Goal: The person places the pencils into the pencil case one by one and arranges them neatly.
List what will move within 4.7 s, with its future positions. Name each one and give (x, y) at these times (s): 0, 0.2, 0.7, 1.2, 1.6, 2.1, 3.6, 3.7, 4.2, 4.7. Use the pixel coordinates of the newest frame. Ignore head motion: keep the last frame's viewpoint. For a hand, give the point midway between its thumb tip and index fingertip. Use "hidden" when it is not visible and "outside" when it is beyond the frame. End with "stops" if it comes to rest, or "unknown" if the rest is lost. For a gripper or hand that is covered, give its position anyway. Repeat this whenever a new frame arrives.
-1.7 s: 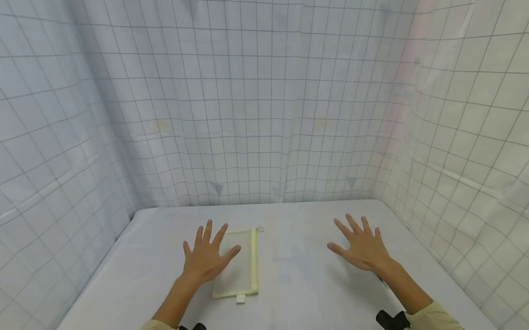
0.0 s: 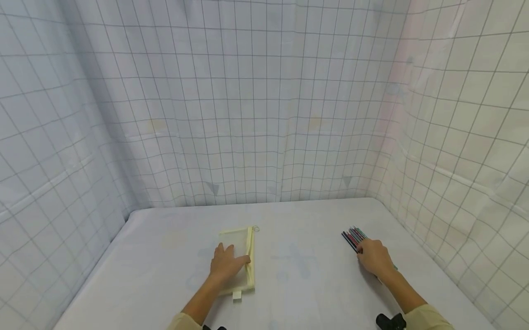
dark striped pencil: (362, 257) (361, 257) (357, 253) (335, 248) (313, 251) (285, 251) (239, 254) stops
right hand: (350, 253) (350, 254) (346, 250) (325, 244) (303, 244) (275, 246) (237, 246) (239, 246) (245, 246) (259, 241)

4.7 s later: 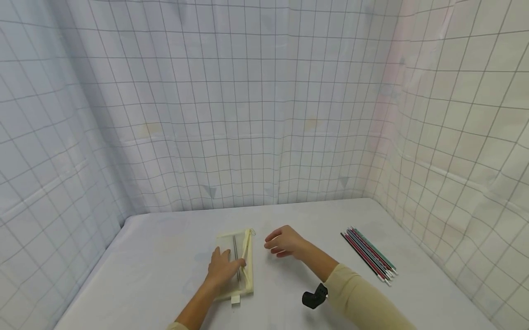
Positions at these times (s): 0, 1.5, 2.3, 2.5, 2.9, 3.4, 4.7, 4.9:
dark striped pencil: (362, 258) (362, 258) (362, 258) (363, 258) (360, 257) (359, 257) (334, 244) (328, 243)
right hand: (257, 244) (317, 239) (344, 243) (346, 246) (345, 249) (344, 247) (321, 234) (315, 233)

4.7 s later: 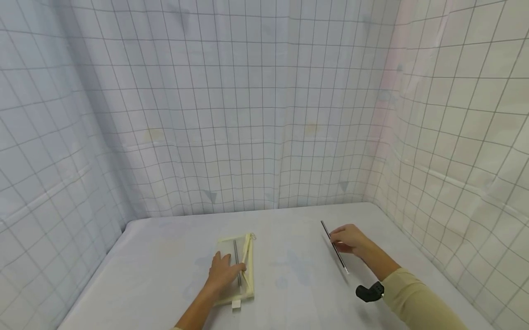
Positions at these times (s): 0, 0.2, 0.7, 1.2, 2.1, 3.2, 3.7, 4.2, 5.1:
dark striped pencil: (335, 247) (328, 247) (312, 246) (293, 247) (265, 261) (236, 263) stops
right hand: (322, 238) (315, 237) (300, 237) (282, 238) (253, 252) (233, 256) (235, 252) (245, 247) (274, 238)

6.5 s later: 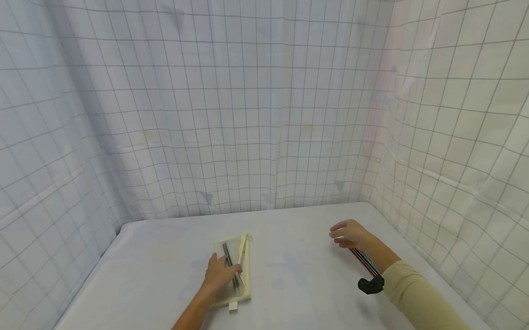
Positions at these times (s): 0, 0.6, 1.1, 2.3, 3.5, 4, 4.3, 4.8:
red striped pencil: (364, 264) (364, 264) (362, 264) (349, 253) (309, 253) (287, 258) (277, 261) (258, 263)
right hand: (322, 234) (336, 241) (340, 249) (327, 241) (294, 234) (273, 240) (262, 242) (247, 243)

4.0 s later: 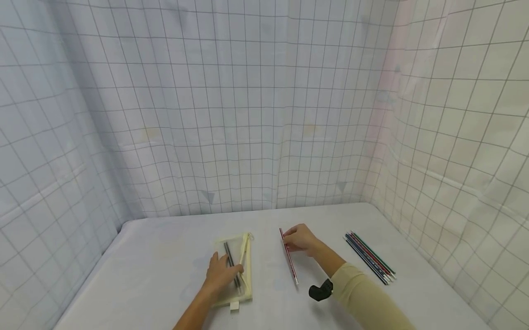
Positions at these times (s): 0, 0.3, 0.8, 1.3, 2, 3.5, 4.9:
red striped pencil: (288, 258) (278, 260) (259, 262) (247, 262) (239, 266) (234, 268) (234, 268)
right hand: (274, 239) (264, 241) (248, 243) (239, 247) (232, 260) (255, 246) (308, 237)

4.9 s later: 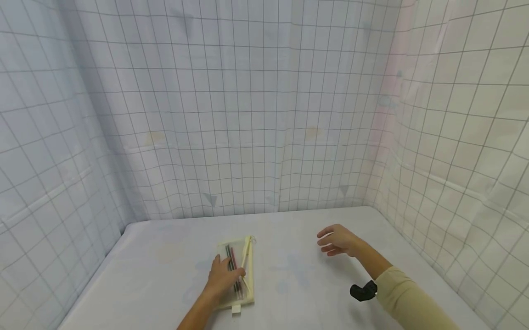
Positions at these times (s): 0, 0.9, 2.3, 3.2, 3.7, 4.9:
dark pencil with white tip: (367, 264) (367, 264) (365, 263) (355, 256) (348, 256) (315, 255)
right hand: (310, 240) (335, 238) (347, 251) (335, 240) (328, 240) (299, 239)

